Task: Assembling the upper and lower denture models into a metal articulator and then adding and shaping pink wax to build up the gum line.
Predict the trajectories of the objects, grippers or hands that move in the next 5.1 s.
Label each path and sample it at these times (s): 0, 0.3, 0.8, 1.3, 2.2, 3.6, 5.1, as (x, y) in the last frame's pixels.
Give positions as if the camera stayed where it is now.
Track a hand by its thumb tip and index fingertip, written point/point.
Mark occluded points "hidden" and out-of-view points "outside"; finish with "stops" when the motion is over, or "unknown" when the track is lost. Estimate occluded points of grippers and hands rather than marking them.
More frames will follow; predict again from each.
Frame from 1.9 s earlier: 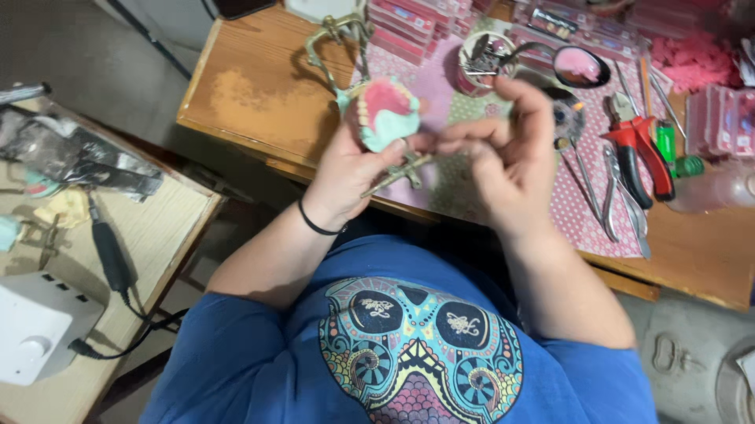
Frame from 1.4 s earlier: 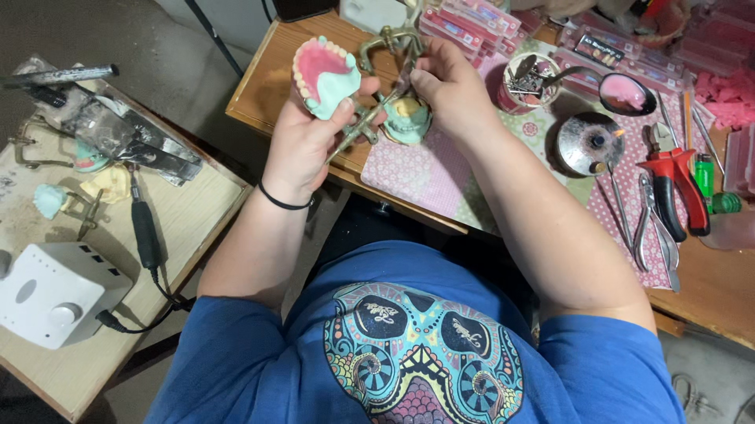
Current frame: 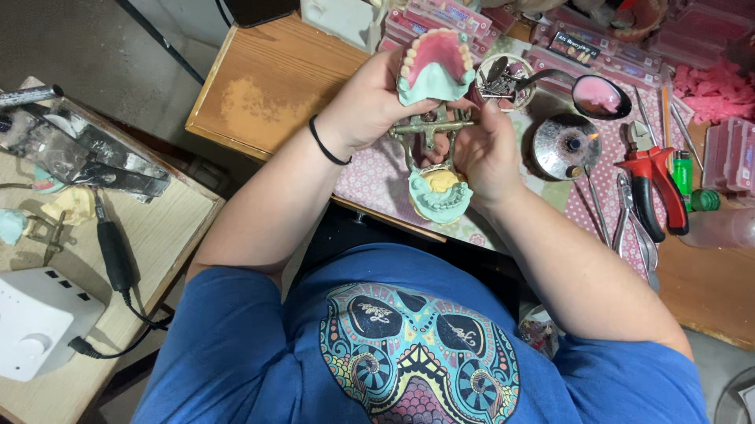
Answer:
upper denture model with pink wax on articulator arm: (435, 68) (434, 66) (426, 64) (437, 87) (425, 57) (463, 126) (387, 63)
green lower denture model on metal articulator base: (439, 193) (440, 191) (440, 189) (451, 191) (441, 180) (464, 164) (442, 171)
left hand: (446, 103)/(455, 69) (445, 96)/(454, 50) (439, 95)/(446, 62) (447, 108)/(447, 59) (432, 77)/(440, 39) (452, 87)/(447, 97) (426, 80)/(408, 43)
right hand: (493, 107)/(450, 137) (490, 101)/(447, 107) (488, 97)/(440, 101) (483, 83)/(442, 132) (418, 221)/(494, 87) (450, 196)/(485, 94) (428, 205)/(444, 158)

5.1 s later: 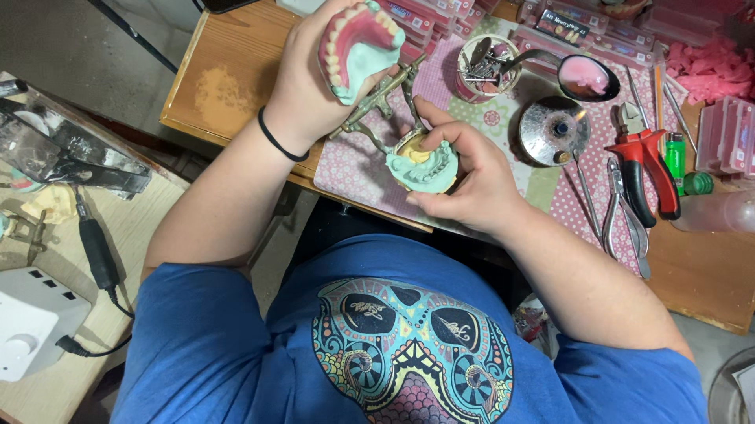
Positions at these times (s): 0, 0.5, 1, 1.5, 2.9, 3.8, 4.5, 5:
upper denture model with pink wax on articulator arm: (360, 51) (360, 68) (411, 113) (420, 119) (441, 126) (438, 121) (423, 119) (421, 123)
green lower denture model on metal articulator base: (422, 164) (424, 162) (424, 149) (429, 158) (439, 168) (434, 166) (418, 162) (417, 164)
left hand: (402, 68)/(381, 28) (394, 64)/(379, 53) (401, 61)/(396, 79) (431, 66)/(421, 85) (443, 167)/(438, 91) (442, 166)/(439, 93) (440, 164)/(412, 92) (435, 163)/(429, 95)
right hand: (411, 199)/(426, 150) (416, 198)/(425, 139) (432, 180)/(434, 123) (430, 195)/(444, 96) (456, 194)/(456, 104) (438, 196)/(469, 97) (423, 188)/(459, 105) (423, 190)/(456, 109)

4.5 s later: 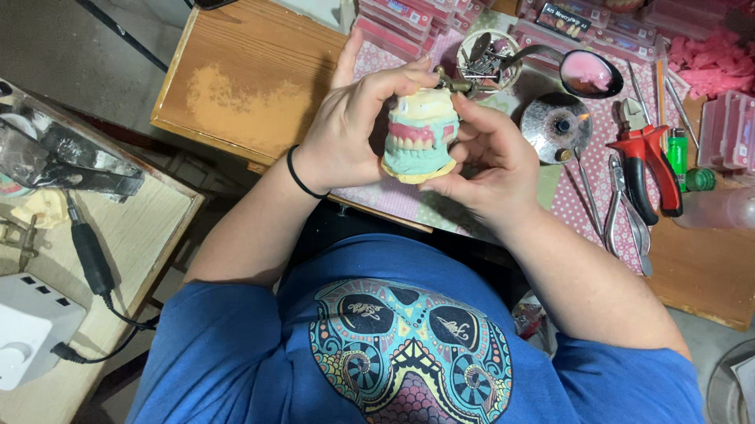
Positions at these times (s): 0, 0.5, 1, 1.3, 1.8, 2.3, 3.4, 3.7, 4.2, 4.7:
upper denture model with pink wax on articulator arm: (422, 119) (421, 123) (418, 126) (417, 125) (417, 124) (411, 120) (432, 123) (395, 54) (435, 115) (442, 161)
green lower denture model on metal articulator base: (418, 163) (416, 165) (416, 168) (417, 167) (415, 165) (408, 161) (440, 153) (434, 162) (395, 244) (375, 255)
left hand: (440, 164)/(411, 91) (435, 163)/(429, 93) (437, 165)/(425, 98) (435, 162)/(423, 100) (436, 144)/(425, 91) (437, 153)/(423, 87) (390, 148)/(440, 92) (391, 88)/(398, 25) (430, 161)/(457, 104) (431, 179)/(441, 153)
right hand: (423, 189)/(459, 104) (423, 191)/(456, 108) (420, 193)/(455, 110) (420, 194)/(454, 110) (423, 185)/(453, 103) (423, 180)/(446, 97) (447, 166)/(438, 92) (432, 187)/(445, 86) (475, 149)/(496, 102) (453, 147)/(450, 135)

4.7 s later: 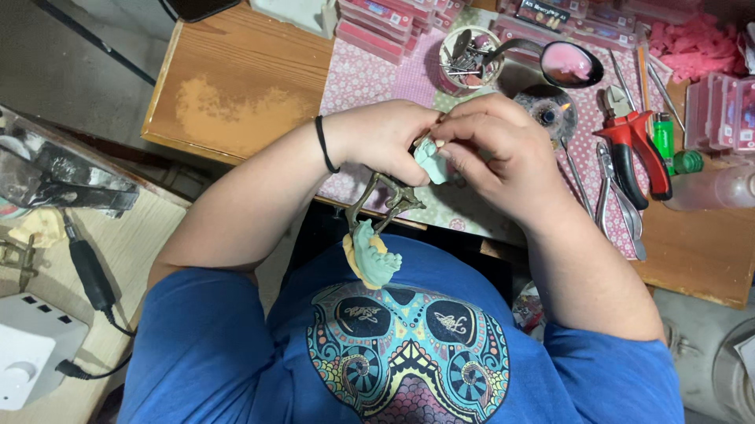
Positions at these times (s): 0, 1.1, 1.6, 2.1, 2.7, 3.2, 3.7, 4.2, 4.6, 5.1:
upper denture model with pink wax on articulator arm: (432, 158) (465, 155) (472, 151) (468, 152) (467, 141) (466, 142) (468, 141) (464, 143) (465, 144) (468, 148)
green lower denture model on metal articulator base: (372, 254) (399, 259) (404, 253) stops
thin metal wax spatula: (576, 174) (576, 174) (578, 165) (623, 168) (623, 141) (635, 110) (623, 107) (632, 122) (620, 145) (617, 144)
left hand: (421, 177)/(430, 150) (445, 184)/(462, 154) (452, 180)/(469, 154) (445, 179)/(462, 152) (445, 173)/(480, 122) (444, 170)/(484, 129) (445, 169)/(486, 127) (443, 170)/(486, 127) (448, 173)/(483, 128) (454, 178)/(483, 142)
right hand: (440, 144)/(437, 132) (505, 186)/(502, 175) (579, 190)/(568, 188) (586, 188)/(620, 149) (648, 140)/(618, 130) (657, 109)/(638, 110) (645, 110)/(623, 101) (660, 129)/(636, 118) (643, 152)/(620, 142) (643, 152)/(618, 141)

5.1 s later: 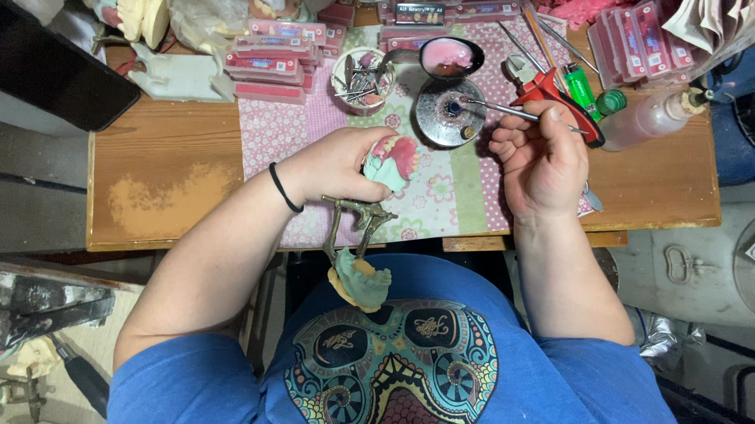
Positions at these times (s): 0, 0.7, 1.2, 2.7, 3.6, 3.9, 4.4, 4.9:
thin metal wax spatula: (524, 114) (450, 162) (435, 182) (437, 194) (522, 91) (521, 92) (453, 167) (425, 194)
right hand: (553, 113)/(528, 109) (478, 161)/(455, 156) (442, 194)/(434, 181) (440, 206)/(429, 195) (541, 85)/(525, 85) (545, 87)/(530, 84) (481, 166)/(460, 165) (425, 210)/(412, 194)

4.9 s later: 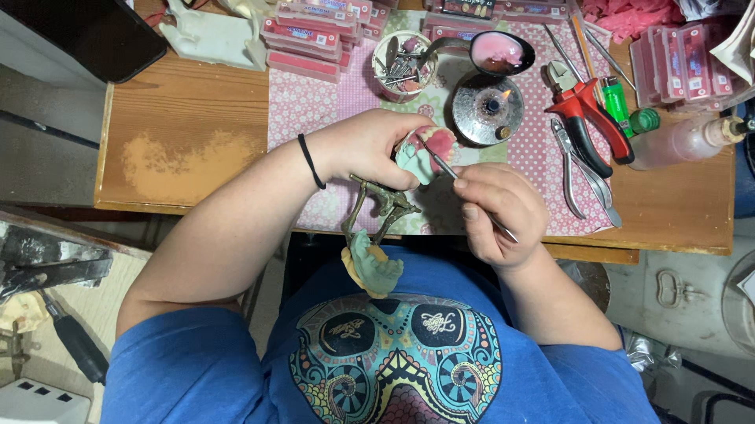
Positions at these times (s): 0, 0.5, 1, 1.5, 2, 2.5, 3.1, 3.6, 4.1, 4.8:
thin metal wax spatula: (467, 187) (489, 174) (490, 162) (483, 157) (561, 125) (480, 183) (477, 187) (487, 162) (484, 160) (487, 155)
right hand: (464, 204)/(452, 186) (504, 179)/(484, 174) (513, 155)/(492, 157) (516, 154)/(492, 152) (592, 125)/(569, 120) (496, 196)/(480, 182) (487, 202)/(473, 189) (510, 157)/(490, 157) (518, 156)/(494, 155) (519, 153)/(495, 148)

